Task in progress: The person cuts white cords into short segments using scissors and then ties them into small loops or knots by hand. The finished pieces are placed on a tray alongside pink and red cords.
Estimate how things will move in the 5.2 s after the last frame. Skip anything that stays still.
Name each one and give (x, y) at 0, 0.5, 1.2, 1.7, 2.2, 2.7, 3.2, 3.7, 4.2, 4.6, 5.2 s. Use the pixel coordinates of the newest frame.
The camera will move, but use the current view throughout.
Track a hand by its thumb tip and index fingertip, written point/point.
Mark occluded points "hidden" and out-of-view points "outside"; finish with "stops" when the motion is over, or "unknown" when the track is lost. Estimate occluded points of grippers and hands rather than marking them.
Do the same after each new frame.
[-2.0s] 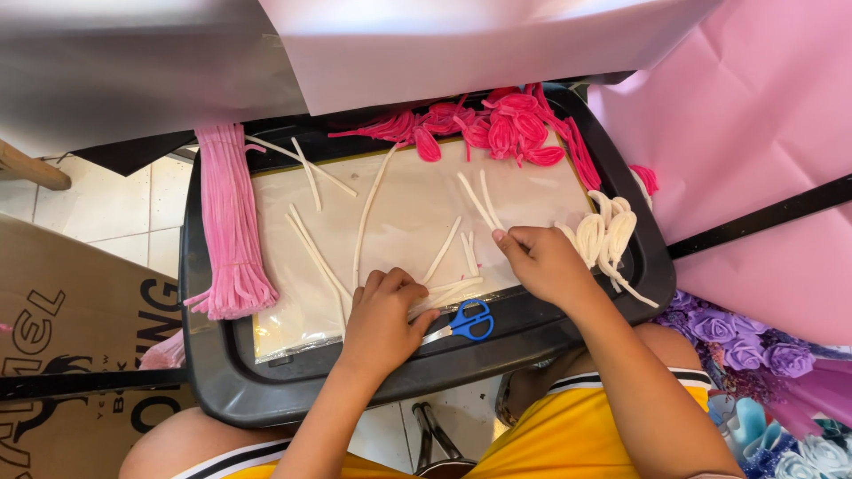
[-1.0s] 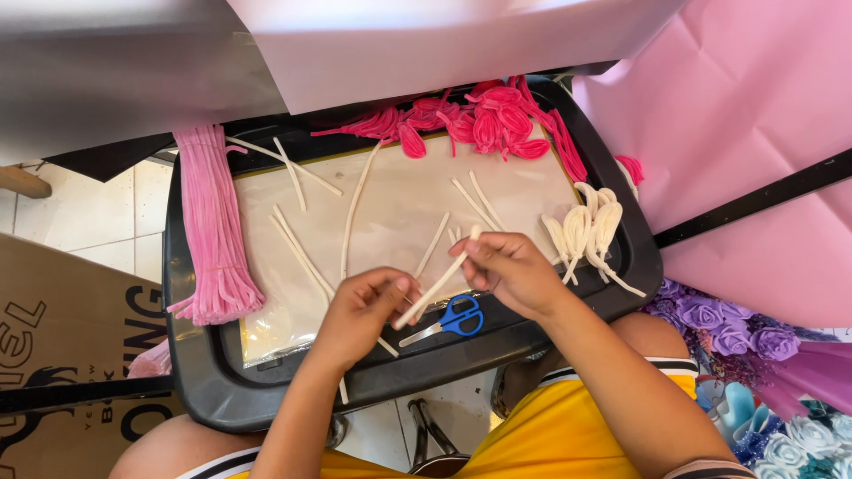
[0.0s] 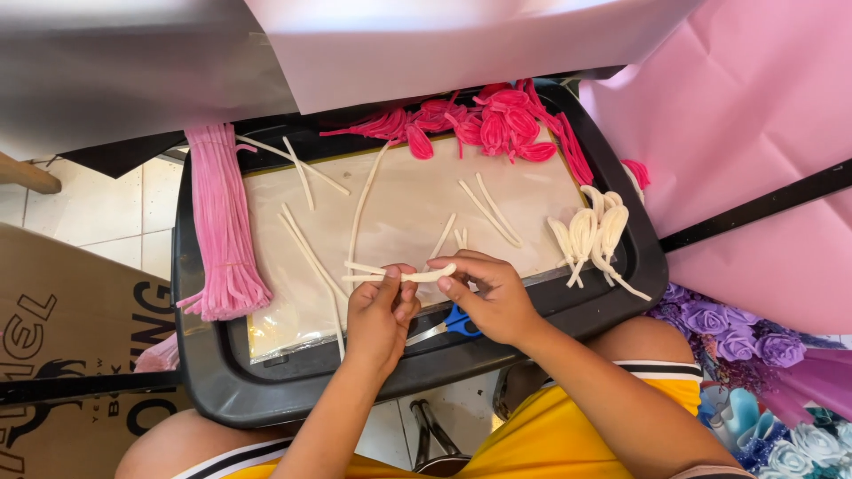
folded white pipe cleaner bunch: (403, 277) (408, 289) (439, 297) (438, 292) (439, 299) (444, 302) (432, 288) (427, 291) (435, 291) stops
left hand: (394, 269)/(414, 266) (391, 262)/(407, 269) (432, 290)/(450, 305) (426, 284)/(441, 309) (437, 291)/(450, 320) (431, 295)/(443, 307) (419, 280)/(434, 290) (405, 280)/(420, 295) (419, 280)/(433, 299) (430, 281)/(448, 288) (432, 293)/(432, 328)
right hand: (440, 277)/(431, 265) (432, 322)/(423, 320) (437, 287)/(434, 285) (437, 281)/(435, 278) (429, 282)/(425, 267) (435, 284)/(434, 239) (425, 285)/(429, 248) (426, 282)/(426, 276) (431, 277)/(433, 275) (437, 285)/(456, 250) (436, 294)/(462, 264)

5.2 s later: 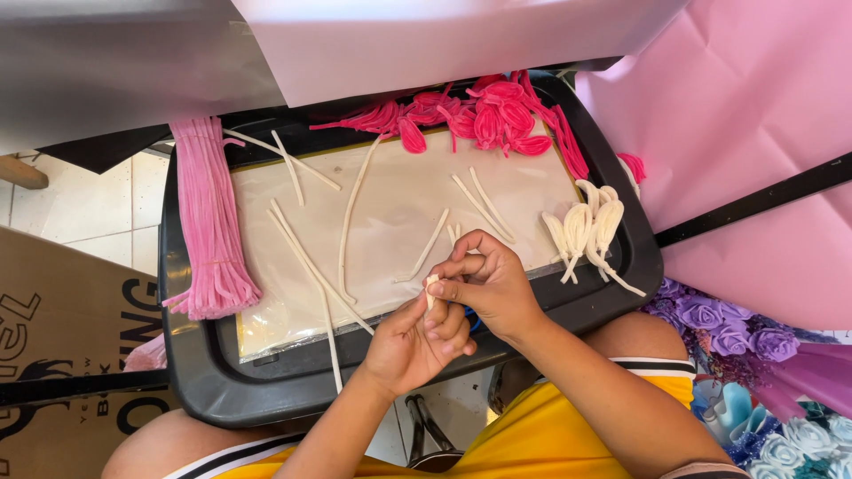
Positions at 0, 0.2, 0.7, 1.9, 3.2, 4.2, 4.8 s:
folded white pipe cleaner bunch: (431, 293) (431, 296) (433, 299) (439, 272) (449, 281) (382, 238) (380, 240)
pair of long white pipe cleaners: (483, 205) (483, 205) (483, 205) (483, 205) (483, 205) (460, 194) (387, 262)
left hand: (424, 290)/(424, 326) (430, 298)/(426, 333) (440, 298)/(421, 330) (441, 287)/(457, 318) (427, 282)/(446, 291) (384, 272)/(385, 252) (390, 260)/(401, 256)
right hand: (428, 291)/(454, 260) (435, 291)/(459, 265) (436, 296)/(459, 271) (433, 264)/(472, 258) (445, 251)/(440, 261) (481, 226)/(479, 221) (421, 278)/(414, 271)

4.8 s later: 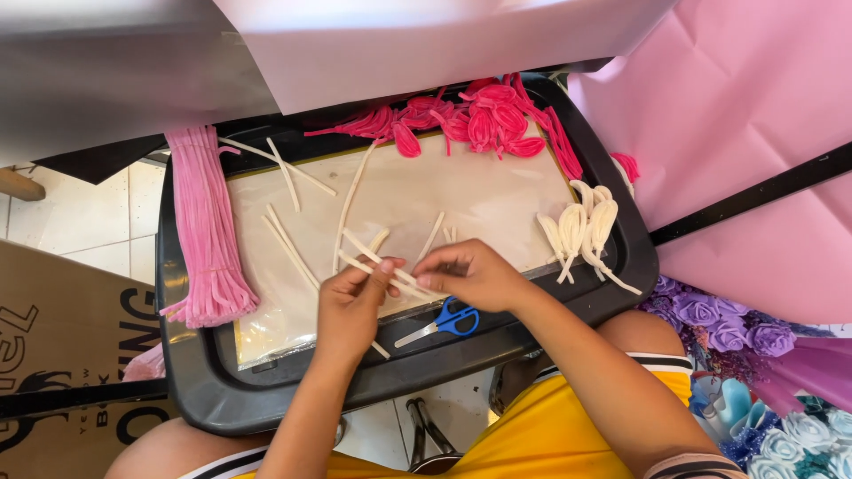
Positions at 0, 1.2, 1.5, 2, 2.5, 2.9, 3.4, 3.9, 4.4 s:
folded white pipe cleaner bunch: (377, 245) (387, 257) (382, 266) (393, 275) (389, 271) (394, 271) (391, 264) (391, 282) (404, 295)
pair of long white pipe cleaners: (383, 267) (315, 254) (318, 251) (336, 255) (321, 258) (333, 263) (324, 260) (337, 256) (379, 277)
left hand: (386, 265)/(398, 261) (354, 267)/(334, 272) (378, 271)/(341, 277) (386, 279)/(350, 286) (382, 270)/(341, 284) (395, 278)/(352, 293) (391, 268)/(347, 283) (388, 276)/(349, 286) (387, 289)/(372, 299)
right hand: (418, 282)/(411, 275) (391, 267)/(385, 259) (394, 275)/(389, 265) (390, 262)/(387, 253) (394, 255)/(391, 245) (386, 266)/(383, 253) (398, 280)/(381, 250) (406, 277)/(382, 257) (407, 294)/(399, 294)

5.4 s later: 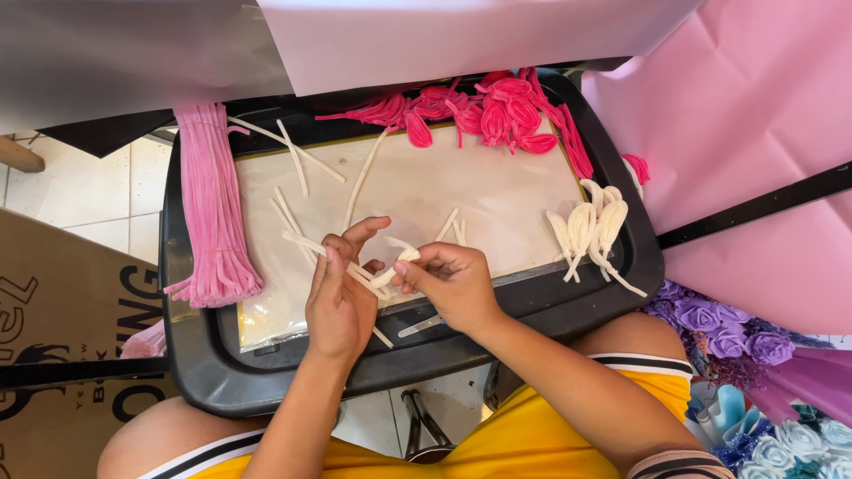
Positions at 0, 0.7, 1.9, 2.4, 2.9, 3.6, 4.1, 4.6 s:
folded white pipe cleaner bunch: (398, 263) (387, 277) hidden hidden (381, 279) (394, 277) (421, 293) (434, 294)
pair of long white pipe cleaners: (337, 262) (333, 259) (312, 258) (334, 219) (323, 213) (335, 224) (415, 243) (383, 235)
short white pipe cleaner pieces: (461, 233) (461, 233) (461, 233) (461, 233) (467, 239) (438, 251) (432, 288) (415, 273)
left hand: (326, 247)/(348, 264) (321, 244)/(343, 264) (309, 244)/(323, 271) (360, 249)/(390, 248) (346, 242)/(370, 237) (365, 245)/(367, 238) (418, 264)/(428, 259) (415, 261)/(426, 253)
right hand: (396, 268)/(400, 269) (379, 286)/(393, 262) (377, 297)/(379, 325) (377, 274)/(390, 303) (475, 248)/(477, 247) (452, 253)/(451, 256) (432, 277)/(429, 283) (420, 269)/(424, 263)

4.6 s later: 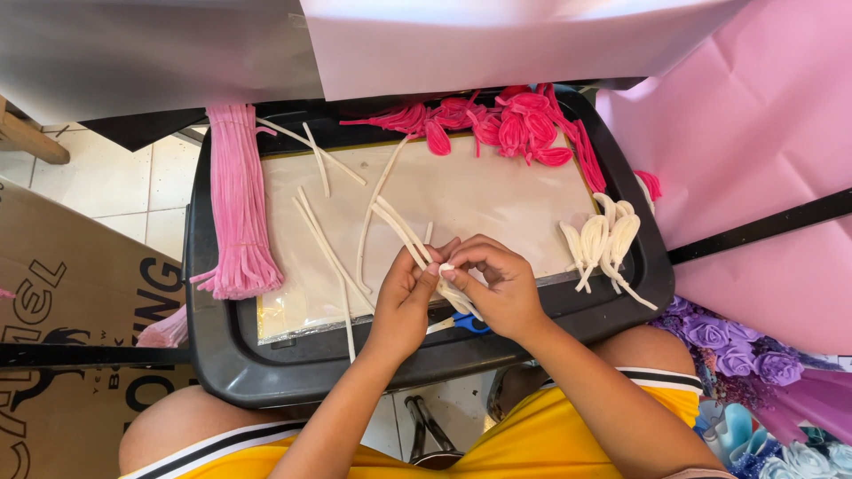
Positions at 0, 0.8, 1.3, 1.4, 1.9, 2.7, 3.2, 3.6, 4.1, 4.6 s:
folded white pipe cleaner bunch: (453, 295) (439, 297) (440, 309) hidden hidden hidden (446, 272) (445, 282) (444, 295) hidden
pair of long white pipe cleaners: (406, 236) (389, 235) (380, 227) (382, 225) (393, 221) (387, 218) (396, 208) (395, 215) (400, 206) (399, 205)
left hand: (435, 263)/(446, 255) (423, 260)/(431, 256) (412, 255)/(422, 253) (414, 257)/(427, 252) (432, 264)/(440, 261) (430, 252)/(439, 249) (429, 249)/(433, 251) (436, 251)/(441, 254) stops
right hand: (441, 271)/(445, 265) (438, 267)/(430, 274) (424, 278)/(421, 301) (426, 279)/(422, 301) (432, 276)/(420, 282) (436, 267)/(438, 264) (425, 281)/(430, 253) (434, 264)/(436, 257) (438, 261)/(440, 276) (436, 257)/(432, 257)

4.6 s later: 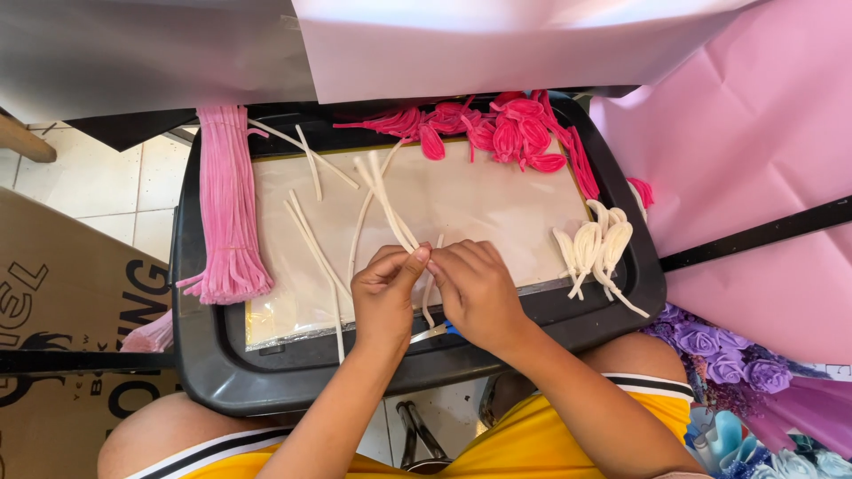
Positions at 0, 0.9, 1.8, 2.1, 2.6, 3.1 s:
pair of long white pipe cleaners: (391, 210) (396, 209) (450, 244) (435, 245) (444, 240) (458, 243)
left hand: (429, 252)/(434, 262) (435, 249)/(440, 257) (447, 260)/(457, 261) (434, 251)/(445, 251) (450, 252)/(453, 246) (452, 283)/(448, 272)
right hand: (428, 263)/(424, 263) (435, 264)/(430, 276) (459, 252)/(462, 263) (489, 226)/(481, 231) (439, 279)/(444, 283) (459, 270)/(458, 264)

